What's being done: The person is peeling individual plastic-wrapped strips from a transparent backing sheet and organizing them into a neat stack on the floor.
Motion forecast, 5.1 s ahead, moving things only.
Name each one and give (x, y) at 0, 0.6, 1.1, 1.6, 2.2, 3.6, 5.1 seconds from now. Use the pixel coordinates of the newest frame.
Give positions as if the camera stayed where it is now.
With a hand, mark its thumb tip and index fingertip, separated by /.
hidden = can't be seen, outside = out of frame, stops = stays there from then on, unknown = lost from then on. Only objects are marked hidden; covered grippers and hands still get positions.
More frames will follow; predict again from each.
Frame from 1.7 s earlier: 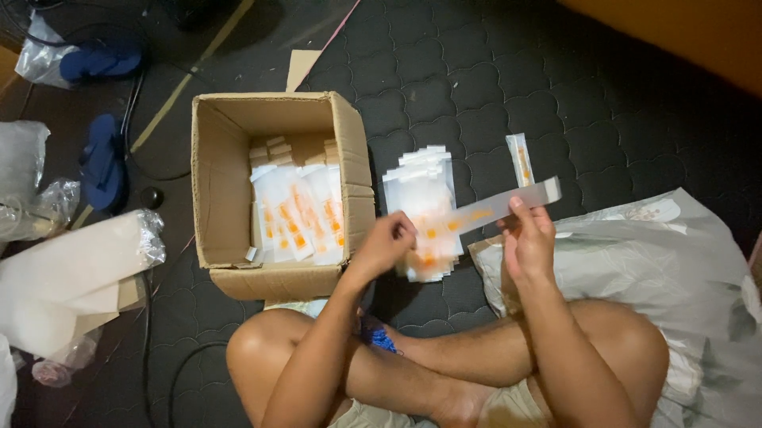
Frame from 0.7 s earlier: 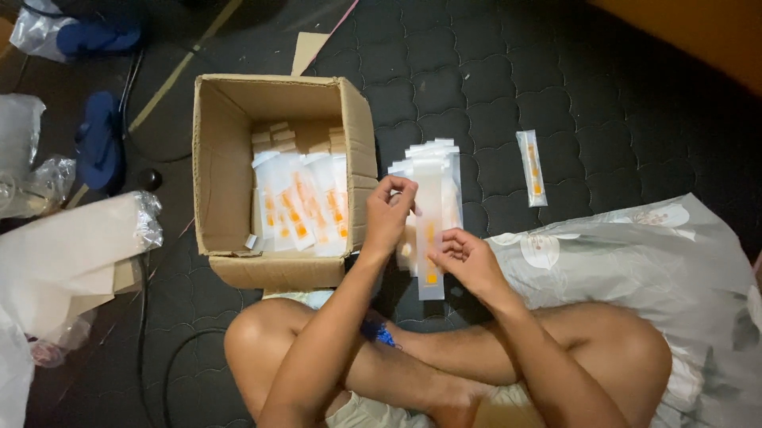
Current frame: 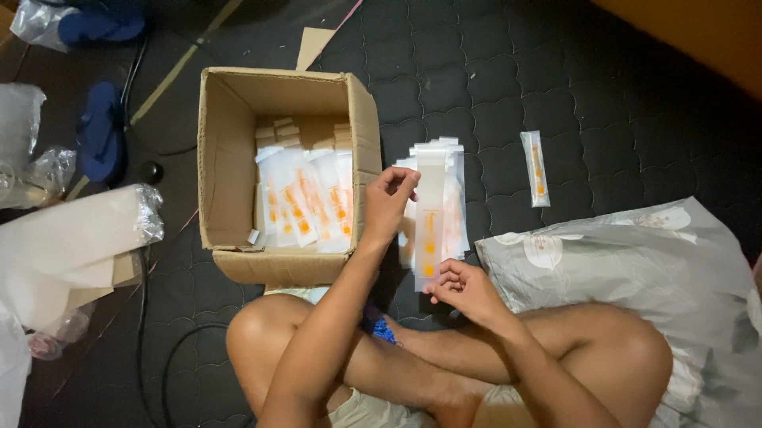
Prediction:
translucent plastic sleeve with orange print: (429, 227) (437, 234) (464, 229) (438, 243) (424, 240) (525, 250) (470, 204)
left hand: (418, 175)/(417, 177) (425, 194)/(422, 197) (434, 218)/(441, 210) (432, 189)/(432, 187) (420, 180)/(419, 178) (449, 235)/(447, 235) (401, 204)/(399, 204)
right hand: (430, 290)/(432, 279) (437, 286)/(443, 282) (497, 222)/(466, 216) (443, 247)/(437, 239) (435, 290)/(428, 287) (455, 230)/(453, 236) (513, 214)/(516, 208)

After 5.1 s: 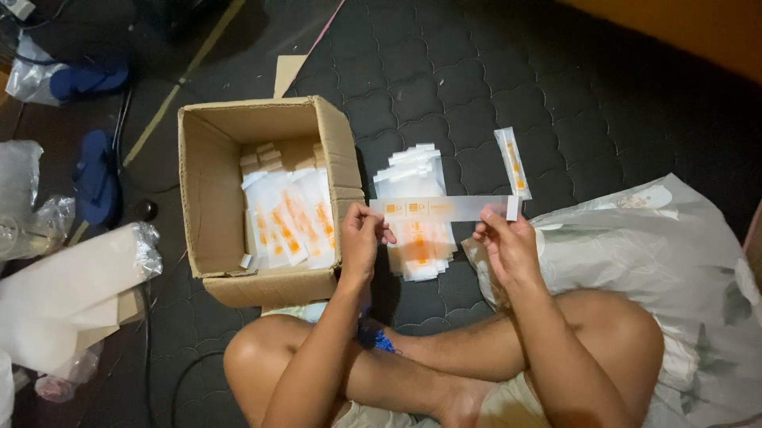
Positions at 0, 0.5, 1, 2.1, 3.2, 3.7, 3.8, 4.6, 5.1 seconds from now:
translucent plastic sleeve with orange print: (445, 209) (463, 243) (424, 257) (404, 244) (461, 227) (427, 211) (427, 211) (435, 209) (455, 262)
left hand: (379, 216)/(377, 217) (427, 287)/(427, 270) (416, 210)/(416, 211) (394, 192)/(395, 191) (413, 226)/(410, 226) (374, 213)/(369, 211) (374, 213)/(369, 211) (383, 215)/(380, 213) (425, 270)/(436, 252)
right hand: (488, 214)/(491, 209) (486, 211)/(485, 204) (426, 253)/(425, 243) (406, 305)/(407, 305) (451, 228)/(449, 234) (486, 208)/(491, 208) (486, 208)/(491, 208) (495, 205)/(499, 205) (466, 215)/(469, 209)

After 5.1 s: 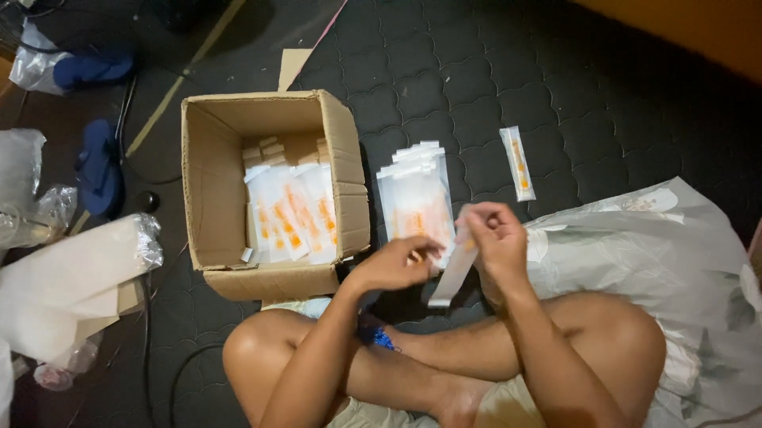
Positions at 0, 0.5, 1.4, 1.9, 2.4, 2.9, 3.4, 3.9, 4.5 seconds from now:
translucent plastic sleeve with orange print: (458, 262) (432, 257) (414, 246) (421, 246) (454, 244) (446, 218) (425, 217) stops
left hand: (428, 269)/(439, 250) (418, 205)/(417, 205) (402, 183)/(400, 185) (404, 191)/(402, 192) (418, 243)/(428, 243) (431, 287)/(437, 279) (419, 261)/(419, 264) (419, 255)/(405, 251) (425, 252)/(410, 261)
right hand: (471, 214)/(474, 207) (431, 249)/(435, 235) (416, 295)/(415, 289) (428, 299)/(431, 292) (458, 256)/(461, 252) (462, 207)/(445, 203) (427, 202)/(421, 182) (426, 203)/(417, 184) (423, 202)/(419, 189)

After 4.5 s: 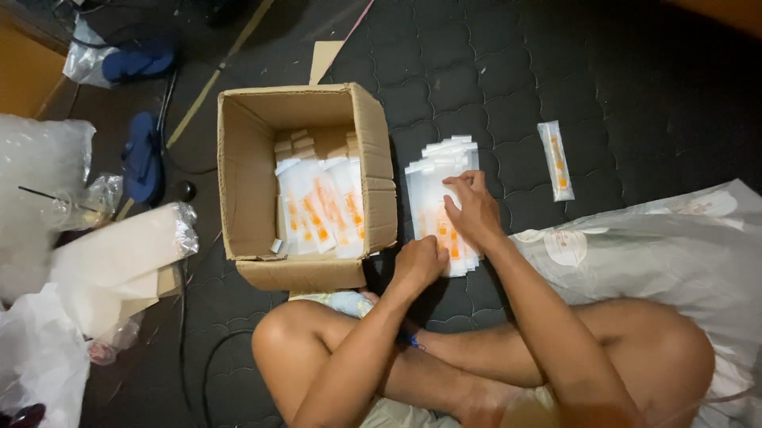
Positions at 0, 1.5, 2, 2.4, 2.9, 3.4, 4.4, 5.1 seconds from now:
translucent plastic sleeve with orange print: hidden (299, 208) (364, 217) (444, 229) (436, 222) (445, 224) (474, 202) (446, 256)
left hand: (448, 251)/(432, 259) (287, 198)/(286, 176) (335, 214)/(339, 206) (440, 232)/(441, 219) (390, 213)/(389, 203) (395, 211)/(393, 204) (417, 213)/(416, 208) (447, 218)/(444, 214)
right hand: (449, 199)/(445, 186) (297, 202)/(294, 199) (386, 226)/(393, 231) (450, 233)/(447, 222) (466, 229)/(464, 217) (509, 243)/(505, 219) (517, 200)/(526, 188) (453, 234)/(455, 227)

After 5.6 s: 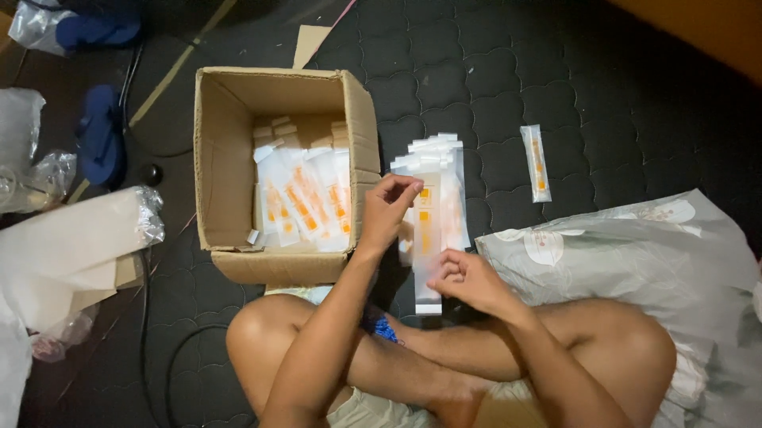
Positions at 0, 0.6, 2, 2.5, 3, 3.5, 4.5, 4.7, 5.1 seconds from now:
translucent plastic sleeve with orange print: (427, 243) (427, 248) (477, 212) (499, 233) (468, 202) (468, 201) (464, 245) (444, 264) (436, 254)
left hand: (423, 186)/(420, 184) (427, 191)/(425, 189) (422, 218)/(417, 214) (437, 230)/(440, 224) (395, 200)/(395, 194) (394, 199)/(397, 196) (430, 248)/(439, 238) (438, 228)/(439, 220) (433, 205)/(431, 202)
right hand: (438, 288)/(437, 270) (430, 294)/(429, 281) (489, 225)/(493, 225) (448, 225)/(452, 222) (518, 205)/(520, 201) (519, 206)/(523, 204) (476, 217)/(480, 207) (452, 232)/(455, 220) (438, 252)/(446, 231)

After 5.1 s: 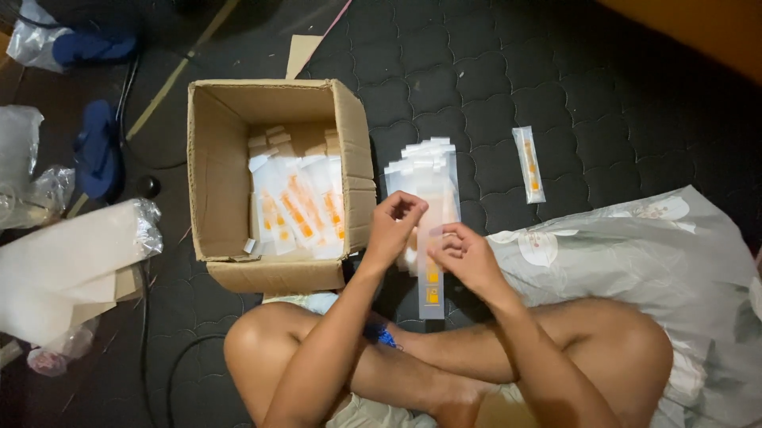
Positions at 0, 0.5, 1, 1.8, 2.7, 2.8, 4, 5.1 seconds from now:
translucent plastic sleeve with orange print: (431, 256) (423, 246) (423, 248) (440, 255) (436, 245) (433, 244) (416, 237) (481, 261)
left hand: (426, 207)/(424, 205) (420, 196)/(417, 194) (421, 198)/(419, 196) (432, 231)/(433, 217) (432, 208)/(433, 207) (427, 204)/(428, 203) (405, 186)/(406, 187) (403, 263)/(403, 254)
right hand: (434, 253)/(440, 232) (421, 305)/(427, 299) (420, 305)/(420, 298) (443, 266)/(448, 259) (438, 247)/(432, 236) (437, 251)/(431, 242) (431, 292)/(427, 290) (417, 257)/(427, 254)

